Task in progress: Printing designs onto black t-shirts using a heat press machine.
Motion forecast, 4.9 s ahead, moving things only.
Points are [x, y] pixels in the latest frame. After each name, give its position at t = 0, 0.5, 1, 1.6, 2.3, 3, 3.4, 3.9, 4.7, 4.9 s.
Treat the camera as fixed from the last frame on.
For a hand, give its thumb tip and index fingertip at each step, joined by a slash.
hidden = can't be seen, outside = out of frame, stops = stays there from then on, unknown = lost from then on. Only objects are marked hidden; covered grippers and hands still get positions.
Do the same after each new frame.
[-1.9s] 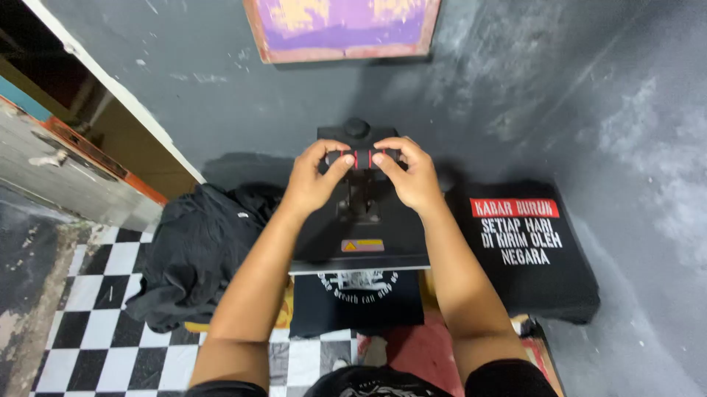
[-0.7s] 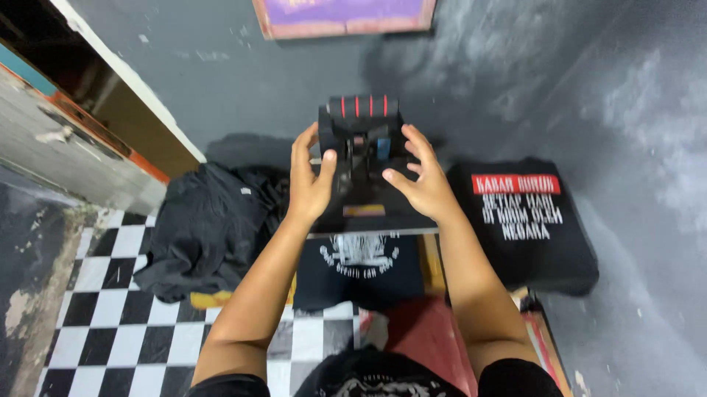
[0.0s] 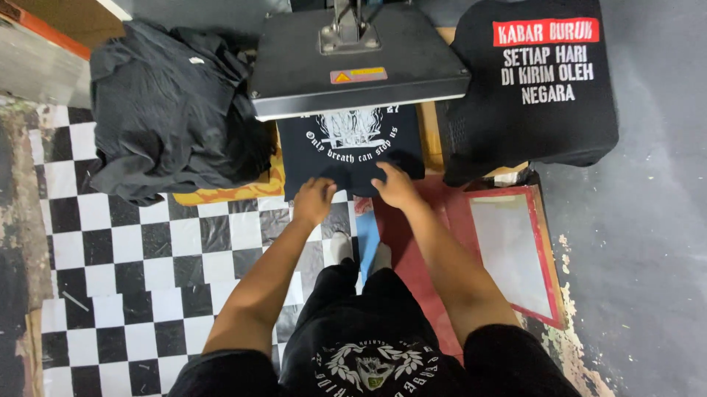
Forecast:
heat press top plate with lever handle: [353, 51] [353, 51] [353, 51] [353, 51] [353, 51] [353, 51] [353, 51] [353, 51] [353, 51] [353, 8]
left hand: [334, 186]/[331, 185] [299, 188]/[273, 174] [293, 198]/[282, 194] [307, 192]/[288, 176] [301, 188]/[291, 179] [334, 236]/[329, 210] [362, 234]/[352, 203] [371, 206]/[362, 175] outside outside
right hand: [373, 179]/[377, 161] [409, 168]/[420, 154] [418, 177]/[427, 165] [411, 179]/[428, 155] [424, 174]/[432, 161] [386, 222]/[396, 195] [393, 213]/[406, 184] [410, 189]/[420, 158] outside outside

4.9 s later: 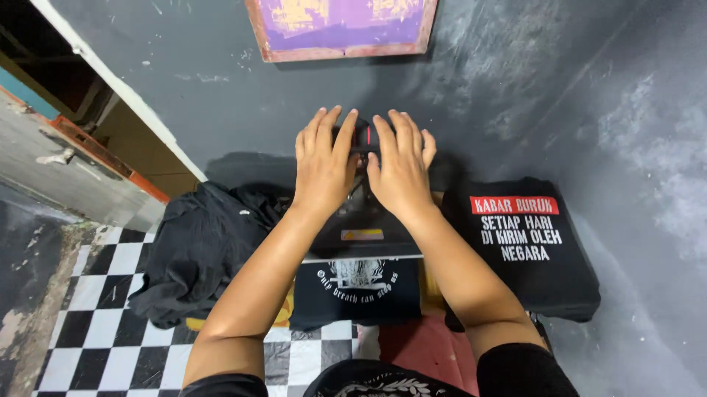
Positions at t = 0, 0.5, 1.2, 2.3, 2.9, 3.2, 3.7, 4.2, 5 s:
heat press top plate with lever handle: [359, 207] [356, 197] [357, 205] [359, 233] [360, 240] stops
left hand: [354, 157]/[353, 111] [351, 139]/[350, 114] [349, 148]/[351, 122] [353, 289]/[357, 272] [352, 298]/[353, 297] stops
right hand: [372, 157]/[379, 117] [368, 141]/[365, 112] [363, 151]/[363, 121] [375, 294]/[369, 273] [370, 297]/[368, 296] stops

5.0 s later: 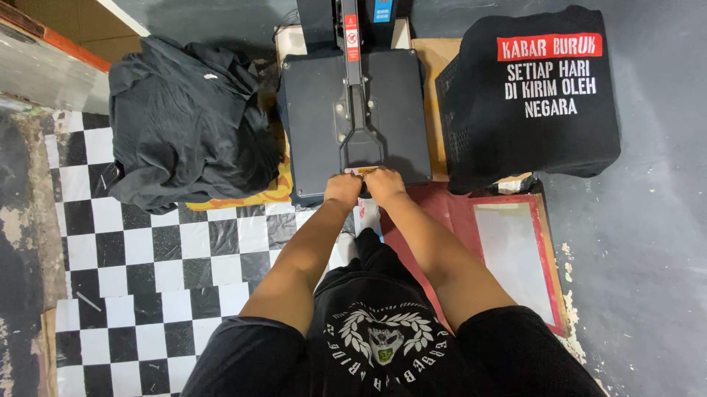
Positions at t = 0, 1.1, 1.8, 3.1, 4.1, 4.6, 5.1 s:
heat press top plate with lever handle: [356, 119] [356, 121] [356, 122] [357, 117] [363, 101] [360, 61] [360, 57]
left hand: [352, 187]/[354, 187] [352, 188]/[355, 186] [352, 187]/[355, 186] [350, 191]/[355, 178] [359, 99]/[358, 74] outside outside
right hand: [372, 186]/[371, 185] [371, 186]/[371, 185] [370, 188]/[369, 189] [369, 181]/[366, 176] [391, 86]/[387, 62] outside outside

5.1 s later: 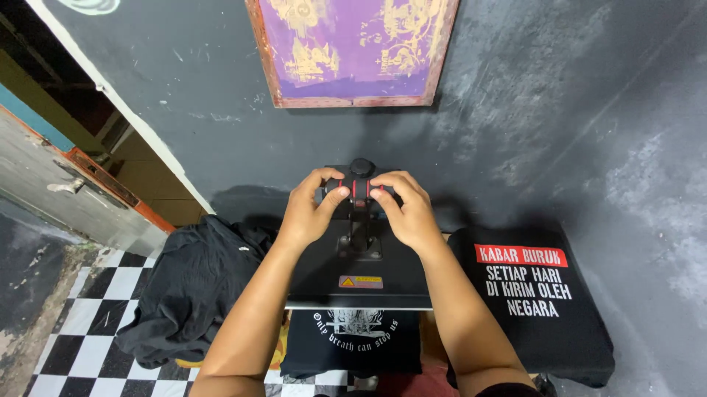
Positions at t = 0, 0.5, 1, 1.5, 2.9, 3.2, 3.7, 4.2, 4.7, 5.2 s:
black shirt fabric with white Forever Green print: [353, 331] [353, 331] [353, 331] [353, 331] outside outside outside outside outside outside
left hand: [347, 192]/[342, 176] [345, 276]/[327, 239] [341, 354]/[342, 334] [350, 346]/[345, 321] [302, 377]/[306, 372] [319, 381]/[321, 381] [319, 395]/[329, 367] outside [340, 365]/[335, 327] [360, 374]/[367, 358]
right hand: [375, 192]/[375, 181] [384, 281]/[393, 248] [373, 343]/[377, 318] [363, 350]/[370, 326] [422, 370]/[420, 366] [417, 379]/[418, 370] [401, 381]/[415, 345] [402, 351]/[389, 330] outside outside

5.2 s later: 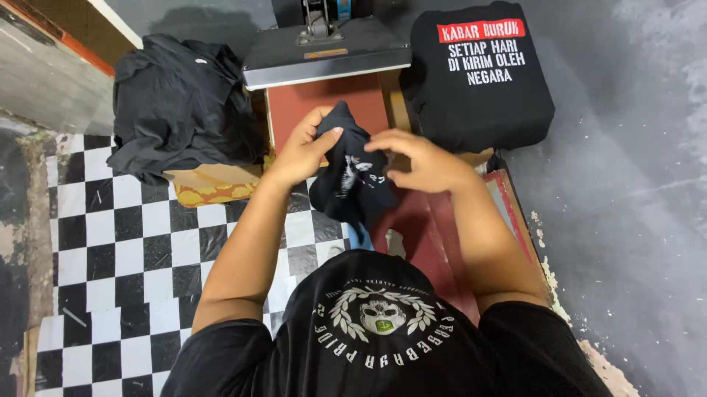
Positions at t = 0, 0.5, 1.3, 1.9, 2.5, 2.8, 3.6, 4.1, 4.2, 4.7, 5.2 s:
black shirt fabric with white Forever Green print: [351, 171] [355, 161] [351, 145] [370, 131] [364, 143] [353, 138] [396, 138] [385, 152] [383, 153] [362, 146] [355, 157]
left hand: [337, 130]/[341, 118] [344, 133]/[349, 115] [315, 111]/[305, 103] [335, 117]/[329, 99] [317, 99]/[350, 93] [302, 82]/[320, 71] [379, 143]/[363, 125] [348, 113]/[346, 121] [356, 117]/[345, 124] [342, 111]/[344, 125] [332, 111]/[340, 120]
right hand: [391, 179]/[368, 155] [386, 157]/[385, 139] [387, 127]/[392, 117] [405, 69]/[409, 66] [396, 115]/[399, 98] [391, 133]/[392, 133] [404, 99]/[390, 101] [423, 112]/[435, 108] [423, 110]/[436, 104] [399, 133]/[410, 114] [364, 148]/[369, 119]

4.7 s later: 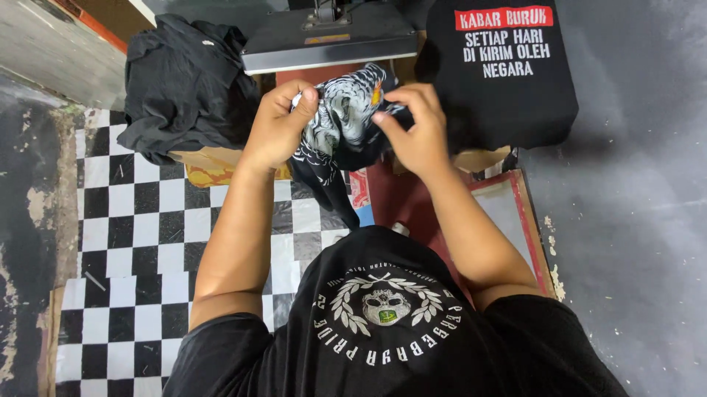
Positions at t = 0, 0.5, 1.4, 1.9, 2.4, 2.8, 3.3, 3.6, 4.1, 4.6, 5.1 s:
black shirt fabric with white Forever Green print: [340, 128] [331, 140] [374, 145] [364, 149] [362, 152] [360, 156] [365, 152] [365, 154] [366, 151] [355, 136] [345, 131]
left hand: [315, 91]/[319, 105] [302, 90]/[313, 101] [351, 113]/[349, 110] [360, 121]/[352, 112] [354, 120]/[347, 115] [351, 117]/[348, 115] [351, 113]/[349, 104] [352, 116]/[347, 108] [356, 126]/[348, 102] [323, 99]/[329, 105] [317, 97]/[318, 93]
right hand: [378, 117]/[389, 97] [337, 131]/[343, 100] [373, 112]/[376, 105] [372, 120]/[378, 114] [363, 117]/[367, 110] [367, 115]/[366, 111] [369, 116]/[366, 110] [364, 118]/[362, 111] [370, 109]/[369, 103] [377, 103]/[383, 109] [360, 129]/[376, 121]

